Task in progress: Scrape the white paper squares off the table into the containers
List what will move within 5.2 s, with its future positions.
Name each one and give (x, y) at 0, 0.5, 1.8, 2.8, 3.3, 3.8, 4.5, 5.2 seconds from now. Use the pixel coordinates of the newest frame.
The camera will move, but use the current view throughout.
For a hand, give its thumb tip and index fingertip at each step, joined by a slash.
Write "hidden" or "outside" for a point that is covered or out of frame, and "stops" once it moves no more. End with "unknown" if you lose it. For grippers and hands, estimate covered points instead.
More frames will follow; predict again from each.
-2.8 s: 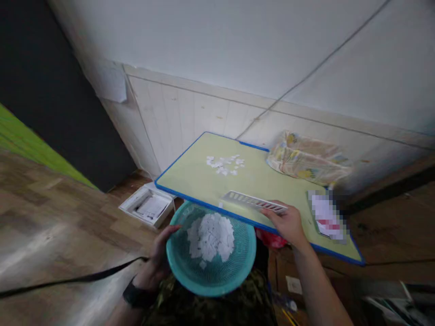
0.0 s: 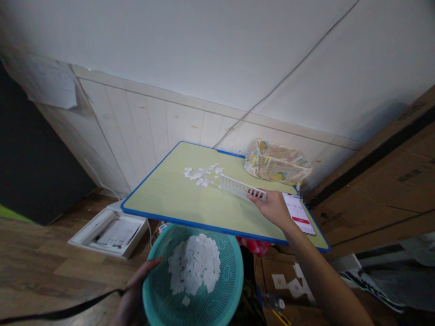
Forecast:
white slotted plastic scraper: (243, 190) (251, 189) (248, 215) (248, 200) (247, 195) (243, 198) (250, 193) (253, 187)
white paper square: hidden (226, 186) (222, 209) stops
right hand: (251, 195)/(249, 196) (258, 196)/(256, 196) (255, 220)/(251, 217) (256, 206)/(256, 209) (254, 198)/(254, 198) (251, 202)/(250, 202) (256, 196)/(256, 195) (260, 191)/(259, 189)

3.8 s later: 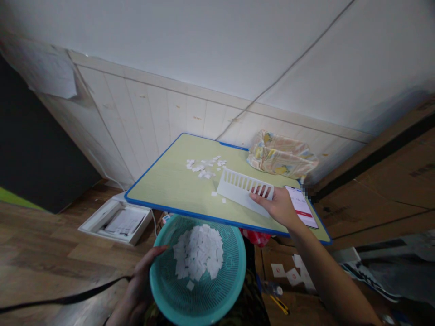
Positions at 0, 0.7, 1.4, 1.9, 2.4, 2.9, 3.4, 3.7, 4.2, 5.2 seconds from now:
white slotted plastic scraper: (245, 191) (252, 185) (256, 180) (253, 178) (248, 197) (255, 218) (251, 220) (243, 209) (244, 230) (230, 171)
white paper square: (214, 193) (214, 193) (214, 193) (214, 193) (214, 193) (214, 193) (214, 193) (213, 198) (204, 221) hidden
white paper square: (224, 200) (224, 200) (224, 200) (224, 200) (224, 200) (220, 210) hidden hidden hidden hidden
right hand: (254, 195)/(253, 195) (259, 189)/(259, 188) (262, 184)/(262, 183) (260, 183)/(260, 181) (254, 202)/(251, 198) (264, 225)/(259, 222) (258, 228)/(252, 224) (251, 214)/(245, 209) (255, 233)/(247, 228) (237, 172)/(238, 171)

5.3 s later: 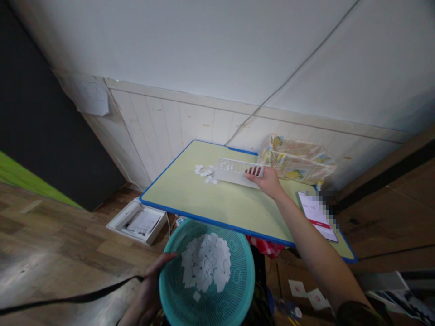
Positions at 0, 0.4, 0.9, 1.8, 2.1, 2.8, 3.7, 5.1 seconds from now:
white slotted plastic scraper: (239, 173) (234, 174) (236, 176) (243, 176) (244, 178) (251, 176) (251, 177) (241, 183)
white paper square: hidden hidden hidden (217, 190) (217, 190) (217, 190) (217, 190) (217, 202)
white paper square: hidden hidden hidden (220, 188) (222, 191) (225, 199) stops
right hand: (245, 175)/(246, 174) (241, 177)/(242, 177) (243, 178)/(244, 177) (248, 177)/(250, 175) (249, 178)/(251, 177) (257, 176)/(259, 173) (258, 178)/(259, 175) (249, 184)/(249, 181)

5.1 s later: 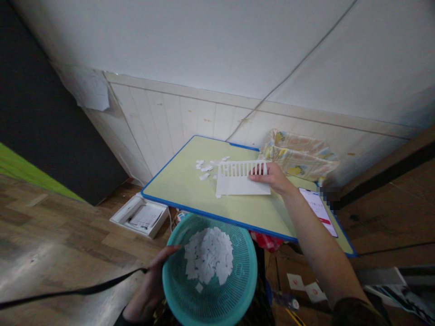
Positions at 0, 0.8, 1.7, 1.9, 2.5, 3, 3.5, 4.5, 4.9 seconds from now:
white slotted plastic scraper: (243, 178) (240, 178) (246, 175) (245, 175) (247, 174) (246, 177) (244, 176) (251, 179) (252, 176)
white paper square: (218, 196) (208, 202) stops
white paper square: (226, 193) (226, 193) (226, 193) (226, 193) (226, 193) (226, 193) (226, 193) (224, 201) (224, 203)
right hand: (250, 179)/(251, 176) (248, 179)/(249, 177) (254, 176)/(255, 174) (252, 177)/(253, 174) (254, 176)/(255, 173) (254, 179)/(254, 176) (252, 178)/(253, 175) (259, 179)/(260, 177) (259, 177)/(260, 174)

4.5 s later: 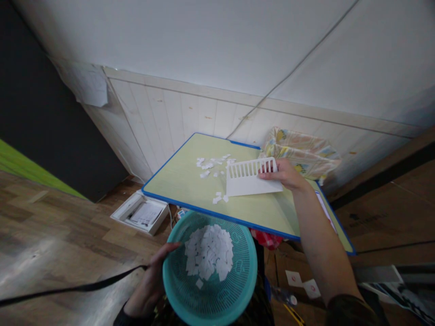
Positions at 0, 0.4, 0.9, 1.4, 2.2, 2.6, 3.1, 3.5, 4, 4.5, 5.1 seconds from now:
teal plastic colander basket: (210, 266) (210, 267) (210, 267) (210, 267) (210, 266) (211, 264) (212, 262) (210, 260) (209, 260) (209, 258) (207, 256)
white slotted plastic scraper: (253, 177) (254, 174) (252, 173) (258, 173) (253, 179) (263, 205) (261, 217) (253, 208) (253, 219) (244, 202) (240, 216)
white paper square: (215, 200) (215, 200) (215, 200) (215, 200) (215, 200) (215, 200) (215, 200) (215, 200) (215, 200) (215, 200) (198, 214)
white paper square: (226, 199) (226, 201) (226, 201) (226, 201) (226, 201) (227, 207) (223, 212) hidden hidden hidden hidden
left hand: (182, 245)/(184, 247) (183, 245)/(183, 246) (182, 245)/(185, 246) (183, 246)/(183, 247) (182, 244)/(183, 246) (182, 242)/(184, 244) (181, 241)/(183, 241) (181, 238)/(182, 240) (180, 238)/(181, 239) (180, 238)/(182, 240) (178, 237)/(176, 238)
right hand: (261, 177)/(262, 175) (261, 175)/(262, 172) (260, 174)/(261, 172) (264, 173)/(263, 169) (263, 180)/(261, 177) (271, 213)/(270, 215) (268, 226)/(265, 226) (260, 217)/(257, 214) (262, 227)/(258, 225) (253, 208)/(248, 205) (246, 221)/(240, 219)

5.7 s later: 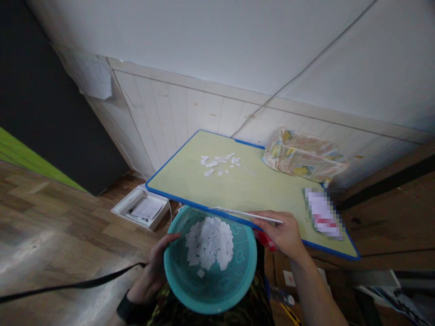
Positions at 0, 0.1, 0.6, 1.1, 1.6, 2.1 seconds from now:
teal plastic colander basket: (210, 258) (210, 259) (201, 263) stops
white slotted plastic scraper: (247, 216) (249, 216) (275, 171) (255, 173) (250, 181) (241, 194)
left hand: (182, 236)/(182, 238) (182, 237)/(183, 239) (175, 247)/(179, 239) stops
right hand: (255, 219)/(249, 216) (256, 219)/(249, 217) (281, 182)/(279, 177) (264, 183)/(259, 177) (259, 190)/(253, 183) (254, 202)/(245, 193)

